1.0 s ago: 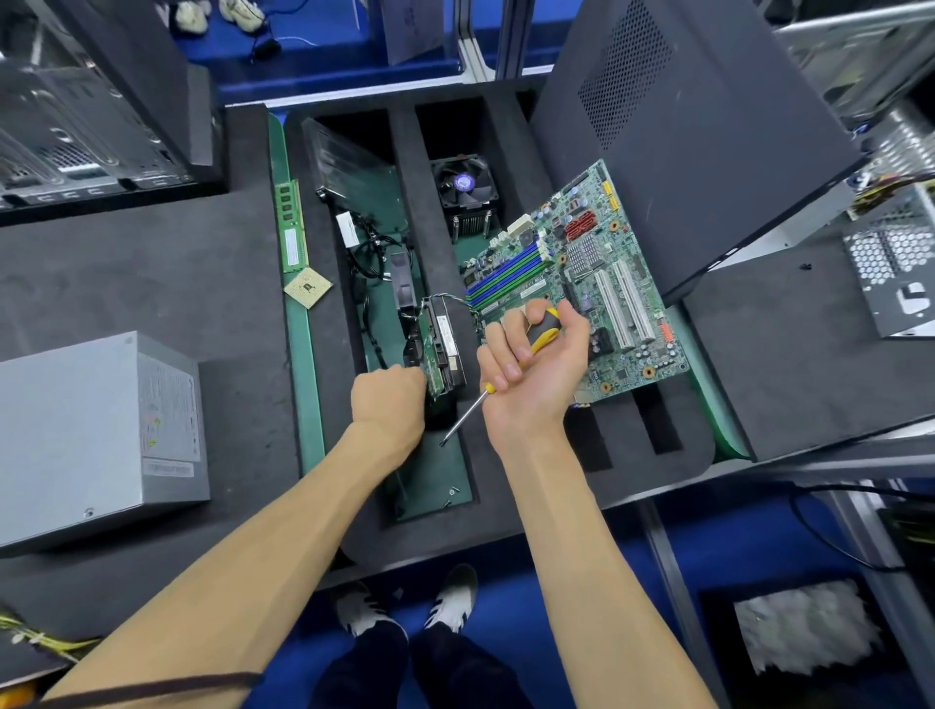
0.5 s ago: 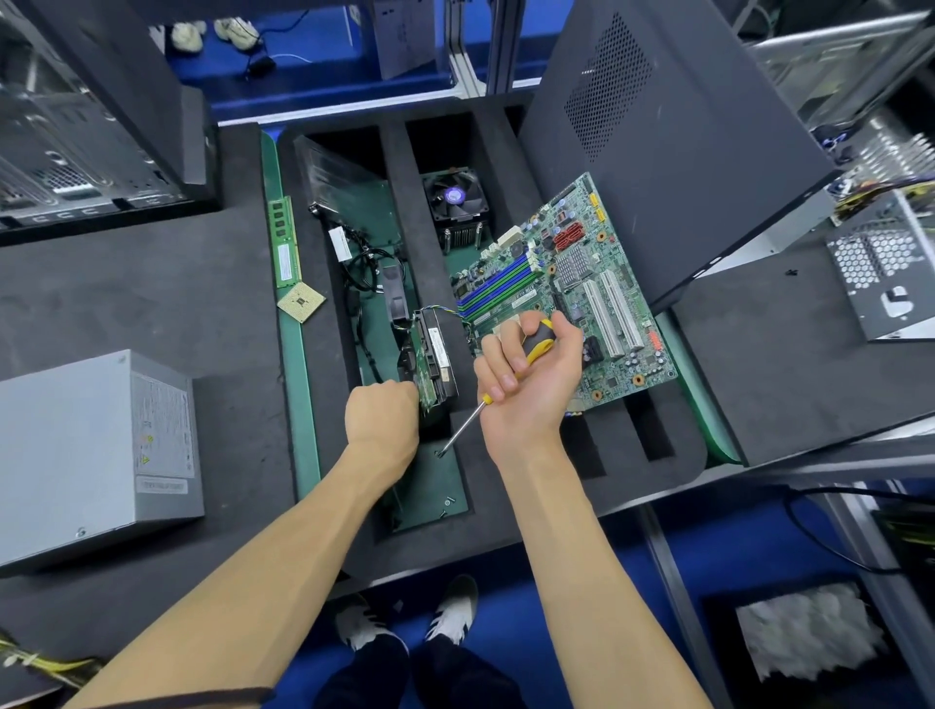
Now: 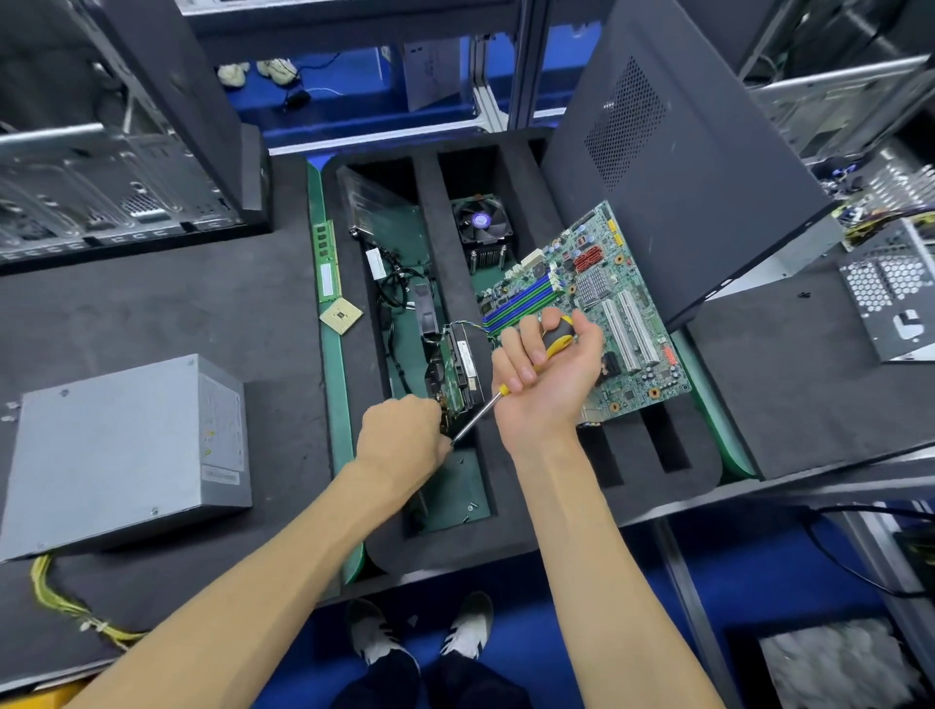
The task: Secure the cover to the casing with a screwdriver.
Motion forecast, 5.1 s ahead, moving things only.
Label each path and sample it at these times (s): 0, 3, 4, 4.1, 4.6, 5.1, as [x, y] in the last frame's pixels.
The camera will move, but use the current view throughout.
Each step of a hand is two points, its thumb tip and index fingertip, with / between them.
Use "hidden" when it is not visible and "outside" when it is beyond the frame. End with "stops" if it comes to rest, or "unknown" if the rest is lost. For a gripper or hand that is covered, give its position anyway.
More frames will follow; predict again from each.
yellow and black screwdriver: [517, 376] [164, 357] [117, 336] [116, 337] [52, 447] outside
small metal screw: hidden [28, 416] outside [30, 389] [3, 539] outside
left hand: [443, 429]/[424, 428] [25, 424]/[12, 409] outside outside [129, 485]/[130, 450] [131, 487]/[132, 454]
right hand: [561, 313]/[547, 330] [249, 287]/[186, 319] [181, 266]/[130, 292] [184, 263]/[131, 293] [47, 352]/[55, 408] outside

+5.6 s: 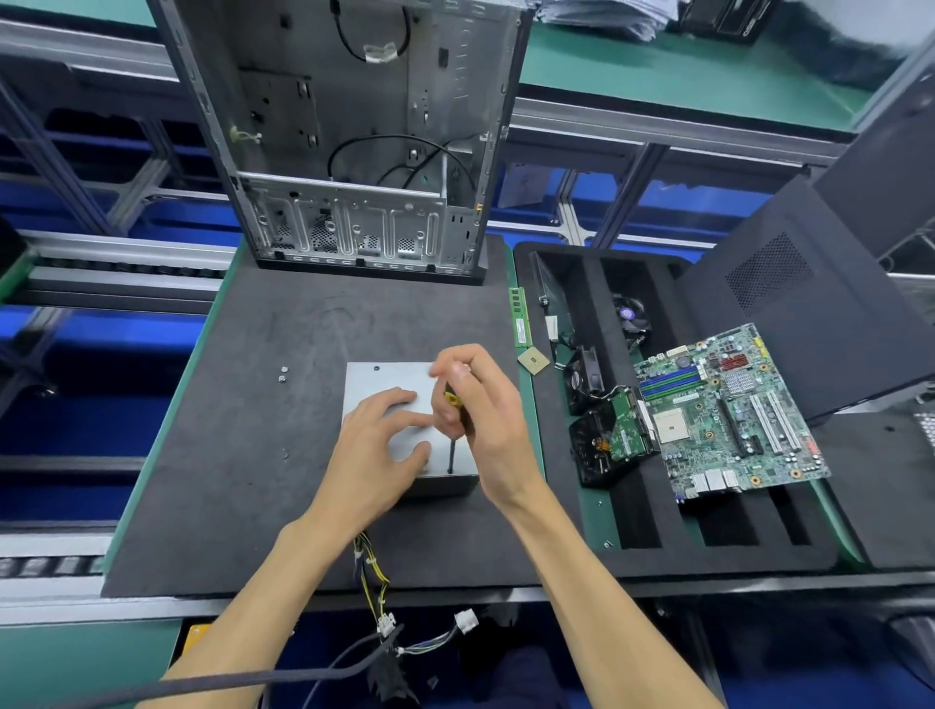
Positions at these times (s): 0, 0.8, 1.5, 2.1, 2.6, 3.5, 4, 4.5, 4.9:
right hand: [452, 360]/[430, 373] [474, 386]/[433, 394] [452, 388]/[418, 383] [451, 394]/[451, 384] [476, 380]/[451, 379] [436, 392]/[457, 390] [454, 392]/[452, 380] [477, 382]/[440, 389] [478, 378]/[440, 376]

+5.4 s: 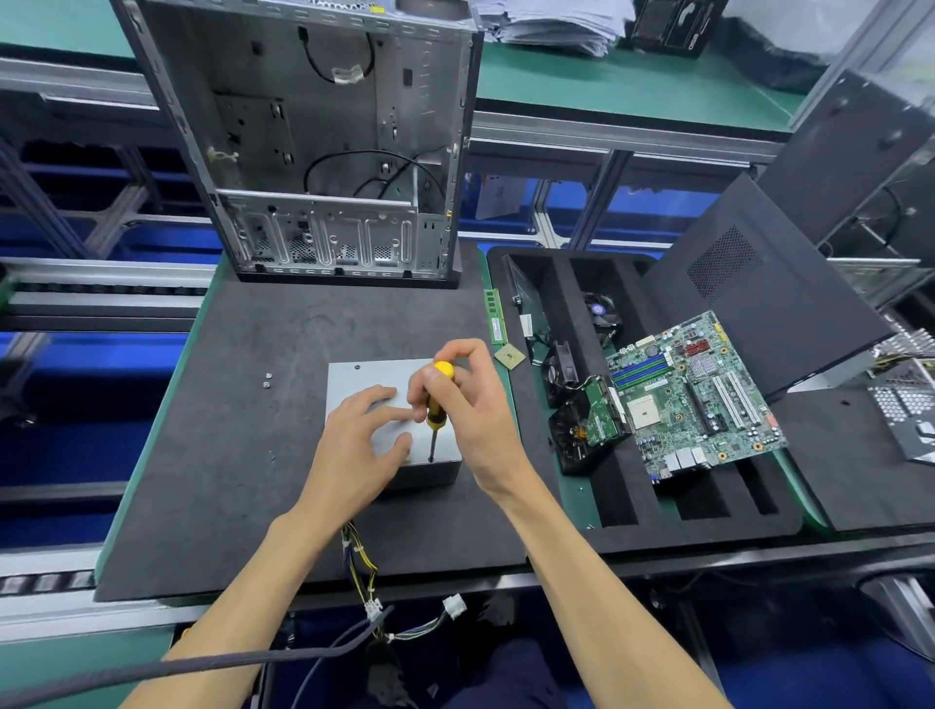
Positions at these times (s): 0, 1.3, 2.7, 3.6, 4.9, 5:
yellow and black screwdriver: [437, 411] [425, 323] [345, 306] stops
left hand: [403, 440]/[414, 416] [350, 390]/[339, 358] [353, 380]/[348, 357] stops
right hand: [428, 372]/[433, 368] [450, 275]/[426, 285] [331, 266]/[341, 270] [345, 268]/[317, 271] [331, 271]/[329, 269] [349, 266]/[317, 271]

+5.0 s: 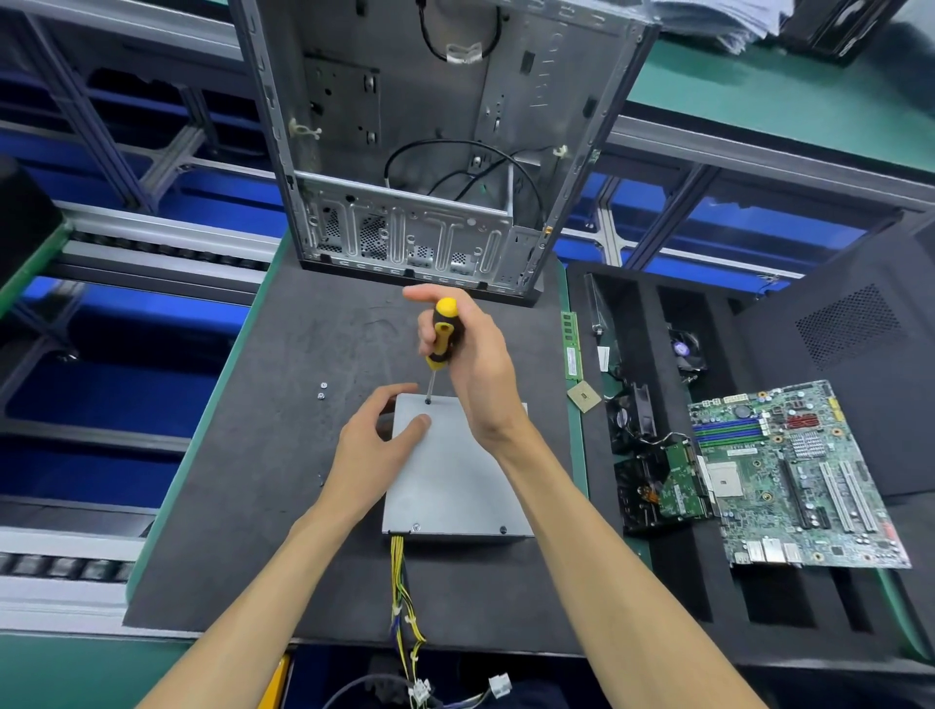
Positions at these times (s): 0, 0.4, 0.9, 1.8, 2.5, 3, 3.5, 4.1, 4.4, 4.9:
yellow and black screwdriver: [440, 348] [439, 349] [443, 348] [502, 349] [516, 356] [528, 348] [532, 345] [483, 346] [459, 349] [453, 350]
left hand: [422, 413]/[418, 385] [423, 415]/[418, 386] [424, 415]/[420, 386] [420, 394]/[416, 396] [422, 392]/[421, 401] [416, 392]/[411, 401] [425, 399]/[411, 413] [407, 391]/[421, 383] stops
right hand: [450, 302]/[411, 302] [452, 301]/[415, 305] [450, 298]/[423, 316] [521, 300]/[491, 316] [539, 305]/[510, 322] [554, 297]/[525, 313] [559, 292]/[531, 310] [509, 294]/[479, 313] [478, 295]/[450, 315] [465, 300]/[436, 318]

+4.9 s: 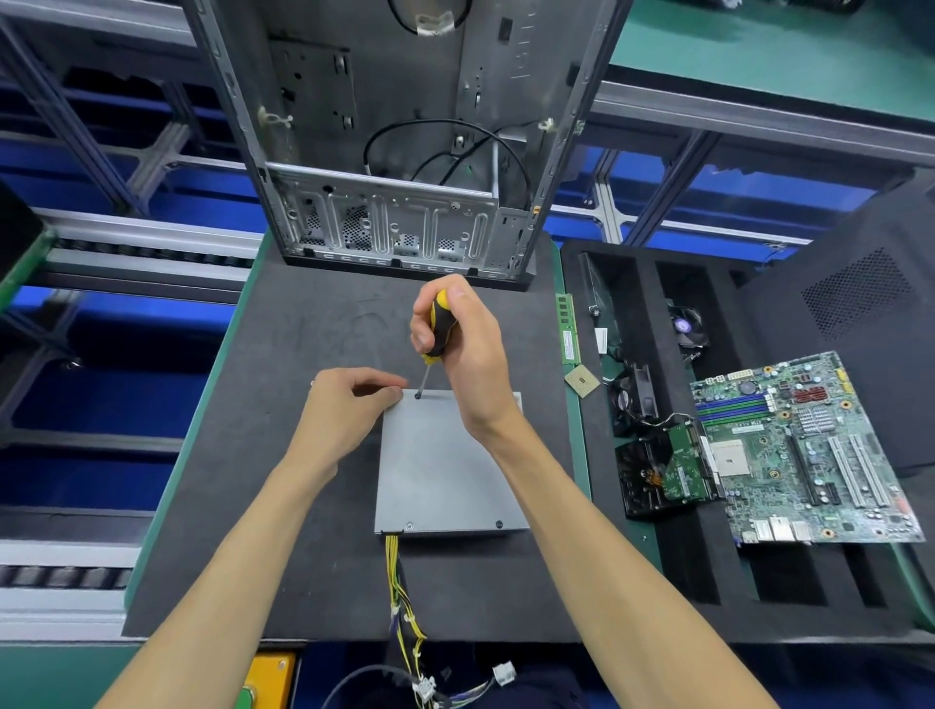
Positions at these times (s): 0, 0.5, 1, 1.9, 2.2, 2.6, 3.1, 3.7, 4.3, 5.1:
yellow and black screwdriver: [434, 344] [420, 349] [428, 343] [420, 345] [423, 344] [426, 338] [450, 339] [472, 338] [484, 339] [484, 342]
left hand: [393, 386]/[406, 381] [394, 385]/[406, 380] [394, 386]/[407, 381] [395, 387]/[407, 381] [395, 386]/[408, 380] [397, 390]/[410, 385] [409, 383]/[408, 389] [410, 391]/[404, 404] [408, 390]/[405, 391] [408, 381]/[405, 388]
right hand: [444, 291]/[415, 311] [409, 301]/[404, 313] [430, 286]/[412, 301] [415, 290]/[399, 309] [418, 293]/[400, 311] [426, 284]/[408, 302] [456, 284]/[439, 301] [479, 283]/[461, 299] [493, 283]/[476, 299] [493, 287]/[474, 303]

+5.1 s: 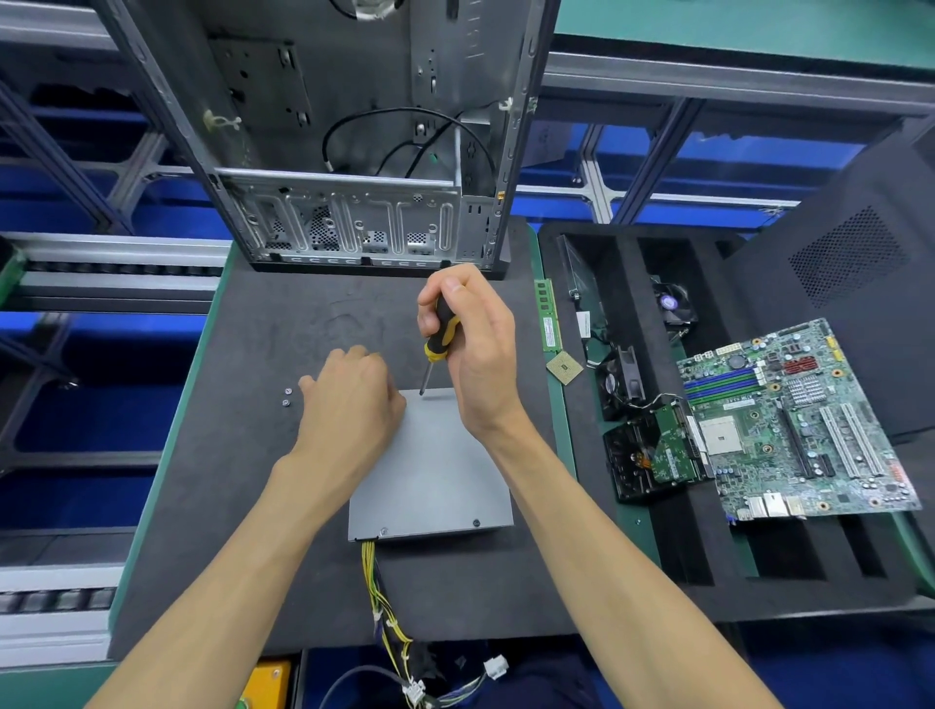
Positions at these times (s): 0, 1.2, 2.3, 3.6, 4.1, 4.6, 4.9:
yellow and black screwdriver: [438, 341] [396, 345] [382, 342] [397, 332] [429, 337] stops
small metal screw: hidden [389, 398] [389, 398] [398, 392] [416, 397] [414, 400] [408, 393]
left hand: [377, 383]/[376, 391] [368, 392]/[381, 387] [367, 393]/[383, 388] [383, 396]/[385, 396] [388, 396]/[395, 389] stops
right hand: [444, 282]/[423, 301] [398, 287]/[377, 307] [366, 290]/[366, 293] [414, 271]/[370, 277] [447, 275]/[401, 282] [446, 279]/[402, 285] [444, 276]/[406, 292]

